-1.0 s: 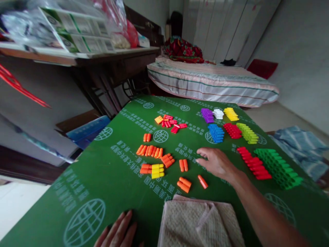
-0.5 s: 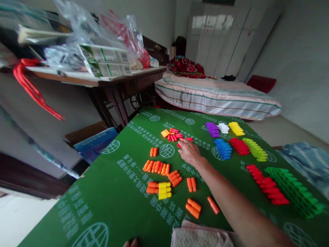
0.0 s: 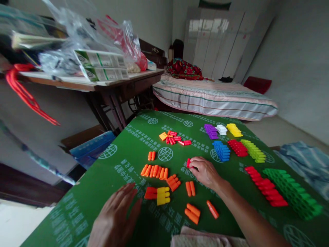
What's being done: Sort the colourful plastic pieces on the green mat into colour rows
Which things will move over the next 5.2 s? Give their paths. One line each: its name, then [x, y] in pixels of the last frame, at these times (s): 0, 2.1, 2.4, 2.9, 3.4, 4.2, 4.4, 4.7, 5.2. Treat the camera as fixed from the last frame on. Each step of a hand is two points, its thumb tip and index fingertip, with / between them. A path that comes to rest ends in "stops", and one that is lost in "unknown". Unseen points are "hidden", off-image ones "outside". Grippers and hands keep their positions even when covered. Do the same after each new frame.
red plastic peg block: [189, 163] [236, 162] [254, 166] stops
left hand: [138, 205]/[137, 191] [143, 150]/[135, 151] [144, 150]/[135, 151] [146, 149]/[136, 150] [146, 149]/[136, 151] [149, 150]/[137, 151] [149, 150]/[137, 151] [149, 150]/[137, 151] [144, 152]/[135, 152]
right hand: [191, 167]/[189, 171] [234, 167]/[230, 164] [258, 170]/[252, 164] [259, 173]/[254, 166] [255, 172]/[255, 163] [254, 161]/[258, 161] stops

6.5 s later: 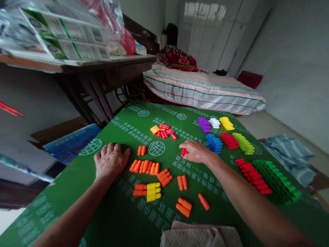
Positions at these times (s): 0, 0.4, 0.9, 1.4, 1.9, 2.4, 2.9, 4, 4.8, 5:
red plastic peg block: [184, 152] [207, 152] [242, 155] [242, 156] [241, 157] [241, 158] hidden hidden hidden hidden
red plastic peg block: [170, 132] [170, 132] [170, 132] [170, 132] [170, 132] [170, 132] [170, 132] [169, 133] [182, 146] [186, 150]
right hand: [184, 155]/[179, 150] [206, 157]/[204, 153] [239, 157]/[240, 152] [239, 158]/[240, 153] [238, 155]/[242, 157] [239, 152]/[243, 154] [225, 147]/[224, 146] [172, 136]/[170, 133] [184, 140]/[184, 139] [189, 151]/[192, 152]

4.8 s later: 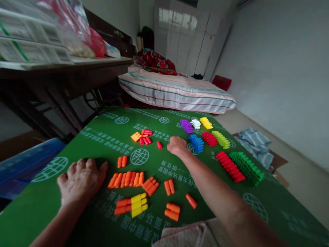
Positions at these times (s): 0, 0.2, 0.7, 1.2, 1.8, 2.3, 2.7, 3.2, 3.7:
red plastic peg block: [167, 152] [171, 155] [183, 164] [222, 154] [225, 155] stops
right hand: [169, 145]/[169, 145] [175, 156]/[178, 157] [183, 170]/[183, 168] [220, 156]/[218, 153] [227, 158]/[225, 152] stops

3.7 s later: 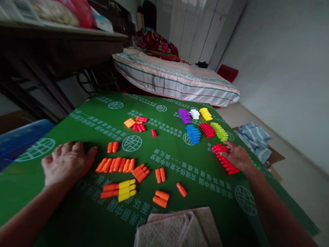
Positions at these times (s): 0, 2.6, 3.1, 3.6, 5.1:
right hand: [223, 151]/[223, 143] [225, 155]/[232, 141] [223, 153]/[231, 140] [223, 155]/[232, 142] [148, 129]/[144, 123]

